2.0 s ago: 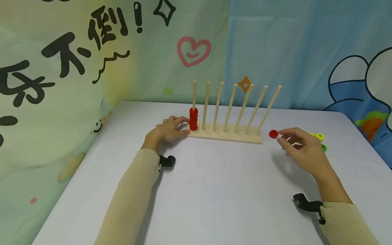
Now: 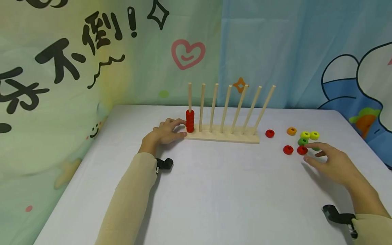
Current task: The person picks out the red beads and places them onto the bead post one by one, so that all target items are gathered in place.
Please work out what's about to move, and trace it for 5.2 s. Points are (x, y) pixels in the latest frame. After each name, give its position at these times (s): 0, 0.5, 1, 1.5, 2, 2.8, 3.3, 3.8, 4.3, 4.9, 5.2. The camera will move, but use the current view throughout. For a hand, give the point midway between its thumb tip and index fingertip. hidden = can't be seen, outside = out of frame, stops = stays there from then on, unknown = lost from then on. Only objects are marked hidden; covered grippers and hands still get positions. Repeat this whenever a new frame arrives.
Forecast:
red wooden bead: (302, 150) (304, 156) (307, 157) (306, 156) (304, 152) (289, 140) (278, 135) (269, 133) (260, 132) (248, 125) (242, 123)
right hand: (306, 151) (300, 156) (303, 157) (302, 153) (299, 149) (285, 141) (275, 135) (266, 131) (258, 132) (247, 127) (241, 125)

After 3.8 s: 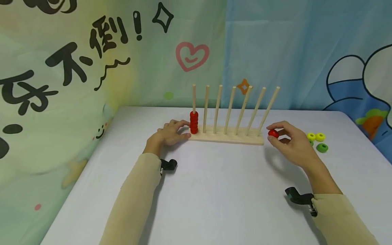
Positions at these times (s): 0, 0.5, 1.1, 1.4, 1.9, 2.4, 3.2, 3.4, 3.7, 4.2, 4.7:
red wooden bead: (273, 134) (264, 133) (252, 127) (245, 124) (231, 122) (221, 118) (202, 104) (199, 98) (198, 91) (196, 85) (194, 110)
right hand: (271, 133) (262, 133) (251, 128) (245, 126) (230, 124) (220, 120) (202, 105) (200, 98) (198, 93) (195, 86) (195, 93)

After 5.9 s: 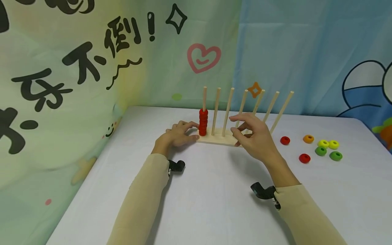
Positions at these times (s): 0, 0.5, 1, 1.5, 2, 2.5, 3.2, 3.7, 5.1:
right hand: (234, 125) (247, 133) (259, 139) (274, 141) (284, 145) (297, 146) (300, 150) (300, 154) (296, 153)

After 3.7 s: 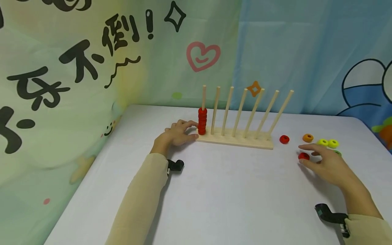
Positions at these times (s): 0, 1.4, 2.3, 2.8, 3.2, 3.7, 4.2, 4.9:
red wooden bead: (304, 157) (303, 153) (288, 147) (278, 143) (270, 141) (262, 138) (253, 137) (246, 124)
right hand: (299, 153) (295, 152) (285, 147) (275, 144) (268, 141) (259, 139) (251, 137) (245, 126)

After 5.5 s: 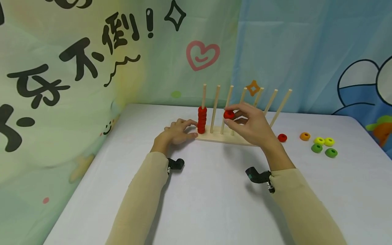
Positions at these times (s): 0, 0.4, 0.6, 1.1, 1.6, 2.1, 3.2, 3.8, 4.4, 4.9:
red wooden bead: (229, 115) (220, 111) (218, 107) (209, 99) (206, 87) (206, 85) (203, 105) stops
right hand: (229, 117) (220, 112) (217, 110) (211, 101) (206, 89) (204, 85) (222, 100) (235, 113) (247, 121) (255, 125)

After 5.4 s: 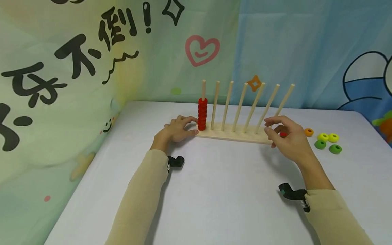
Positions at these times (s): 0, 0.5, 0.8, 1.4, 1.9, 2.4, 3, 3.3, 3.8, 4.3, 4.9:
red wooden bead: (284, 135) (284, 135) (284, 135) (284, 135) (284, 135) (286, 137) (285, 142) (286, 142) (287, 139) (275, 136) (256, 127)
right hand: (268, 126) (278, 128) (282, 128) (286, 129) (287, 131) (283, 137) (283, 142) (283, 142) (281, 138) (274, 136) (255, 129)

